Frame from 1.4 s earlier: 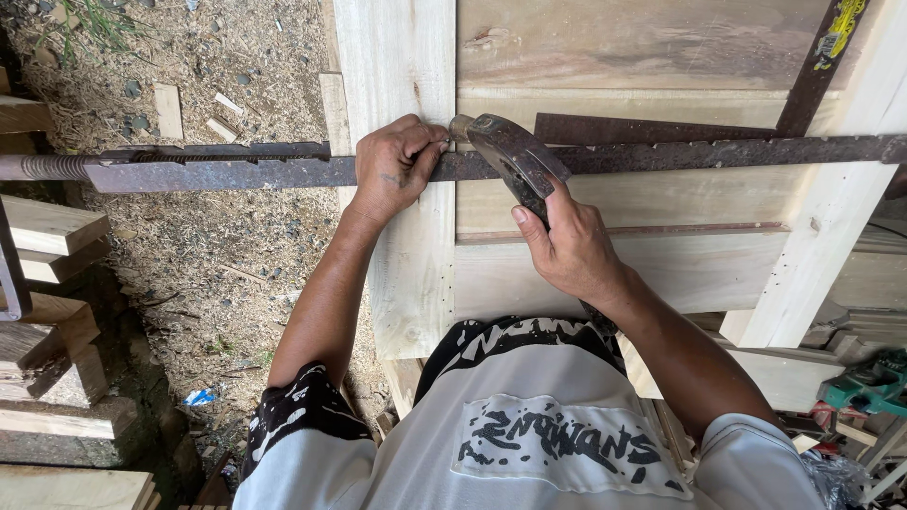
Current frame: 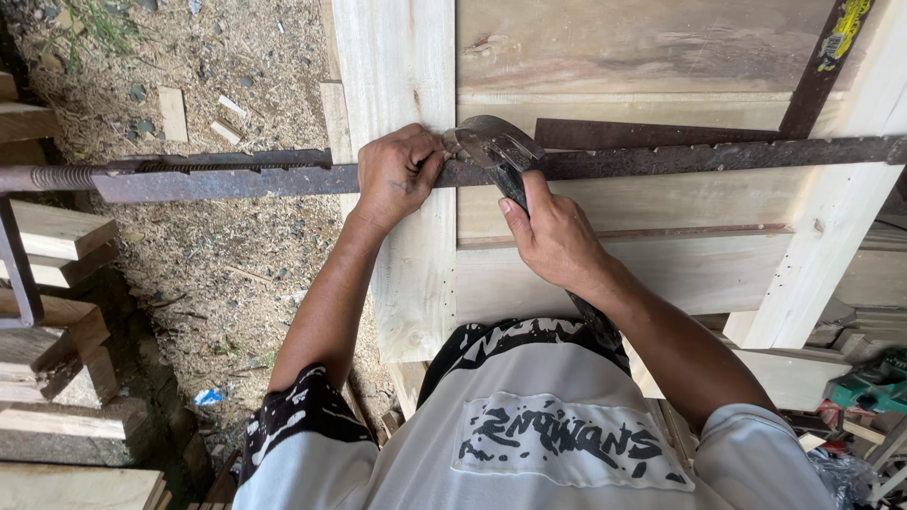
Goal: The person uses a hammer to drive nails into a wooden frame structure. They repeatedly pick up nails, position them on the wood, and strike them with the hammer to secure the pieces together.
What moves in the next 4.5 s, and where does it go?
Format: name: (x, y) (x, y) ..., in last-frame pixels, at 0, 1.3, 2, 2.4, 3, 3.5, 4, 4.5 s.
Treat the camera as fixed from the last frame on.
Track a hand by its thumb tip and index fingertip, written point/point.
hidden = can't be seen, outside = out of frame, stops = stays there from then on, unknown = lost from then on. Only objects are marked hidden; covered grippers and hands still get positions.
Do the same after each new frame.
claw hammer with black handle: (516, 181) (515, 182) (510, 169) (484, 179) (523, 183) (535, 200) (490, 180) (512, 172)
left hand: (443, 156)/(441, 157) (394, 126)/(395, 120) (396, 131)/(398, 125) (397, 125)/(397, 117) (393, 128)/(394, 122) (393, 123)/(394, 115) (393, 118)/(397, 112) (373, 129)/(384, 109)
right hand: (504, 207)/(516, 179) (496, 208)/(510, 183) (500, 201)/(507, 172) (484, 208)/(495, 189) (512, 223)/(521, 199) (506, 220)/(511, 201) (492, 213)/(509, 192) (503, 203)/(511, 187)

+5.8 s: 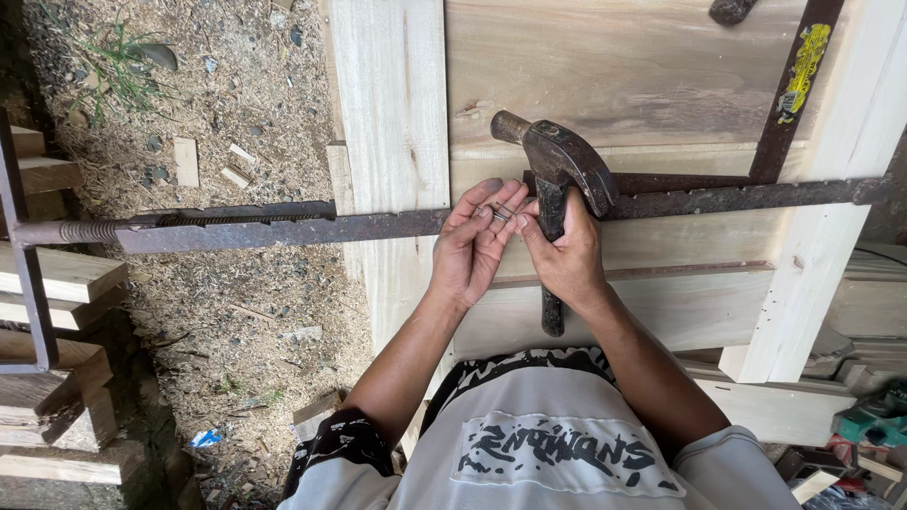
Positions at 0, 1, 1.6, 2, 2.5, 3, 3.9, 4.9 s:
claw hammer with black handle: (553, 195) (560, 159) (562, 133) (546, 128) (496, 102) (512, 89) (561, 60) (540, 83)
left hand: (486, 210)/(496, 185) (427, 57)/(430, 56) (430, 60)/(432, 61) (435, 67)/(435, 68) (435, 70)/(431, 76) (434, 68)/(435, 72) (439, 64)/(430, 64) (358, 66)/(374, 28)
right hand: (520, 217)/(534, 198) (542, 177)/(545, 181) (555, 147)/(551, 153) (537, 140)/(534, 143) (488, 116)/(501, 114) (504, 104)/(510, 101) (543, 96)/(545, 92) (515, 110)/(520, 105)

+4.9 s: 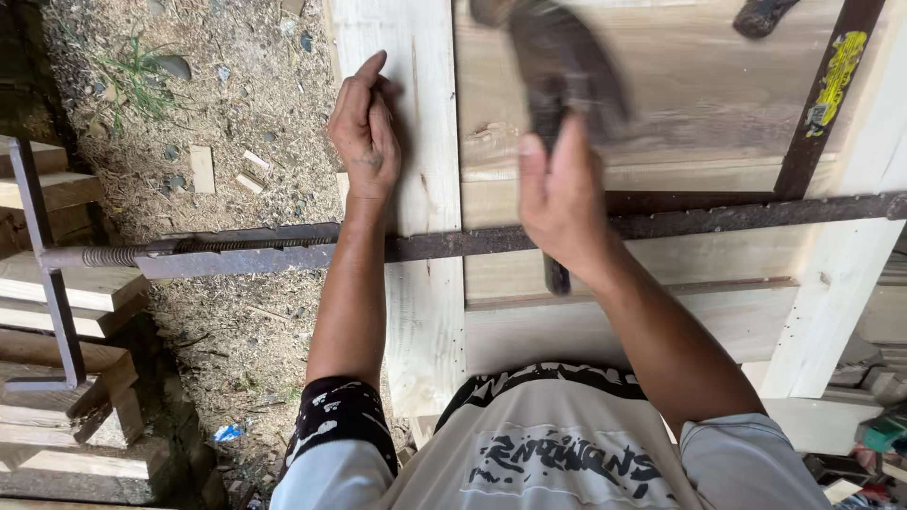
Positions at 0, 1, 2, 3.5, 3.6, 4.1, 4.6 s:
claw hammer with black handle: (550, 108) (499, 147) (655, 291) outside outside outside outside
left hand: (364, 92)/(378, 54) (361, 86)/(363, 89) (608, 300)/(615, 290) (888, 58)/(894, 55) stops
right hand: (524, 137)/(529, 130) (489, 158)/(503, 137) (628, 315)/(642, 296) outside outside outside outside

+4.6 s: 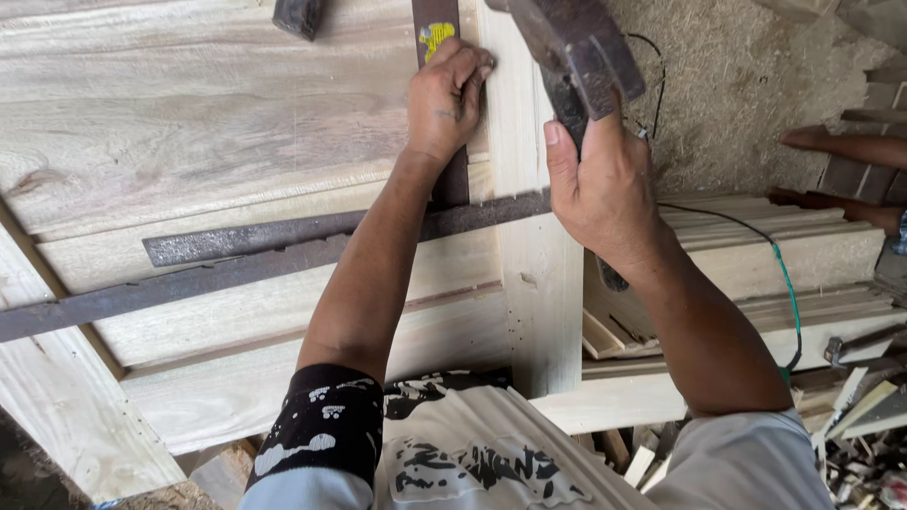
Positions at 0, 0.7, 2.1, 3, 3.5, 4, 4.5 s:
claw hammer with black handle: (571, 99) (580, 89) (635, 107) (577, 111) (629, 233) (611, 300) (595, 307)
left hand: (485, 72)/(489, 71) (489, 85)/(490, 87) (416, 113)/(424, 100) (413, 108)/(424, 94) (388, 163)/(416, 141) (424, 189)/(428, 186) (469, 221)/(467, 220)
right hand: (556, 129)/(577, 86) (567, 118)/(571, 111) (594, 136)/(601, 115) (558, 137)/(572, 121) (608, 249)/(609, 252) (594, 311)/(595, 320) (578, 314)/(578, 316)

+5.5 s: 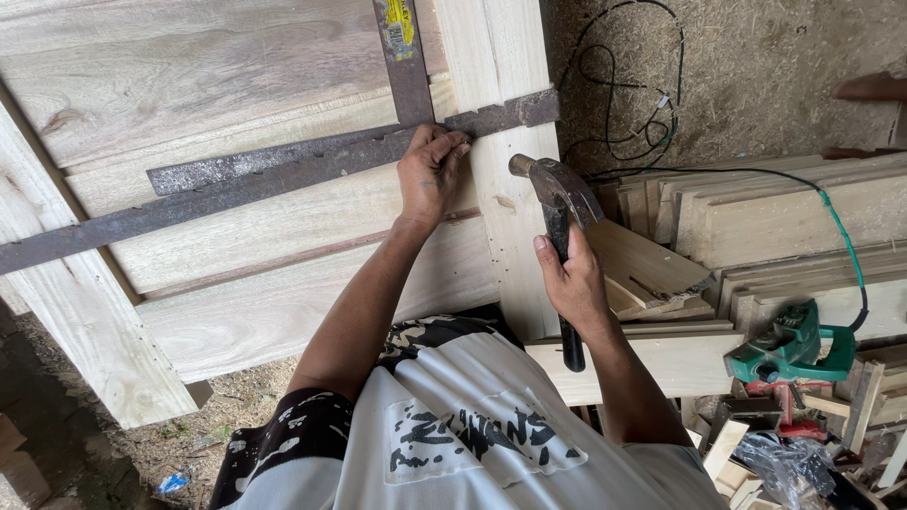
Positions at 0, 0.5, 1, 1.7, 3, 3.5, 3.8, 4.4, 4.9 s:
claw hammer with black handle: (558, 227) (562, 229) (542, 276) (468, 272) (446, 225) (432, 269) (433, 201) (434, 235) (438, 189)
left hand: (466, 145)/(467, 137) (470, 142)/(472, 135) (463, 145)/(479, 142) (457, 137)/(476, 140) (460, 143)/(479, 145) (392, 160)/(405, 151) (359, 154)/(370, 136) (355, 152)/(367, 140) (346, 149)/(364, 141)
right hand: (539, 240)/(549, 219) (548, 241)/(551, 241) (521, 289)/(515, 288) (439, 277)/(438, 273) (426, 219)/(432, 219) (412, 248)/(419, 248) (411, 194)/(420, 196) (405, 208)/(414, 207) (417, 178)/(429, 181)

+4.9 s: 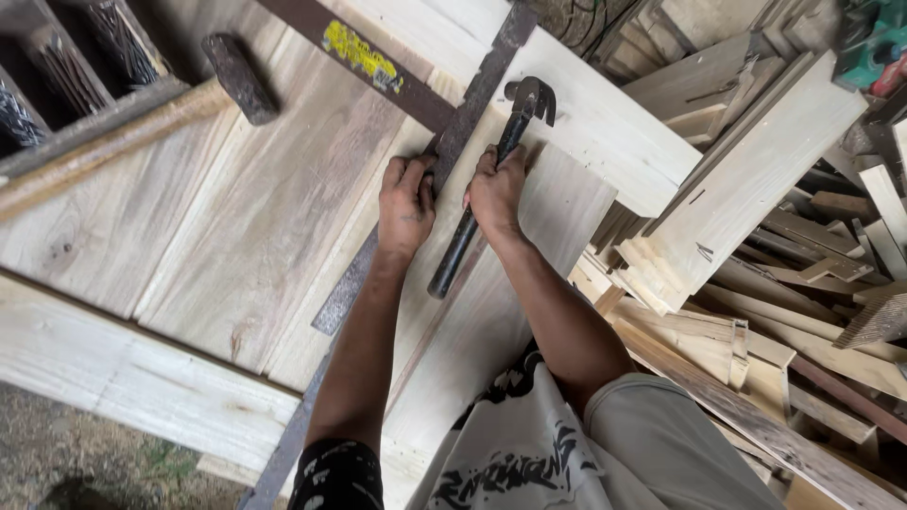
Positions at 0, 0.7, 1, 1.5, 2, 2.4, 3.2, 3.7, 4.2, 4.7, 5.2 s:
claw hammer with black handle: (507, 144) (501, 148) (535, 160) (513, 135) (542, 139) (543, 145) (561, 262) (501, 376) (493, 430) (402, 475) (400, 445)
left hand: (424, 179)/(432, 158) (421, 175)/(431, 155) (423, 176)/(430, 156) (422, 169)/(431, 148) (424, 179)/(430, 157) (421, 183)/(426, 161) (424, 305)/(409, 283) (408, 464)/(365, 462) (412, 467)/(371, 463) outside outside
right hand: (486, 151)/(495, 147) (492, 156)/(501, 147) (497, 163)/(503, 159) (494, 139)/(505, 134) (517, 147)/(521, 151) (513, 155)/(518, 152) (551, 282)/(557, 276) (515, 388)/(512, 373) (491, 443)/(503, 441) (396, 486)/(408, 475) (376, 449)/(396, 442)

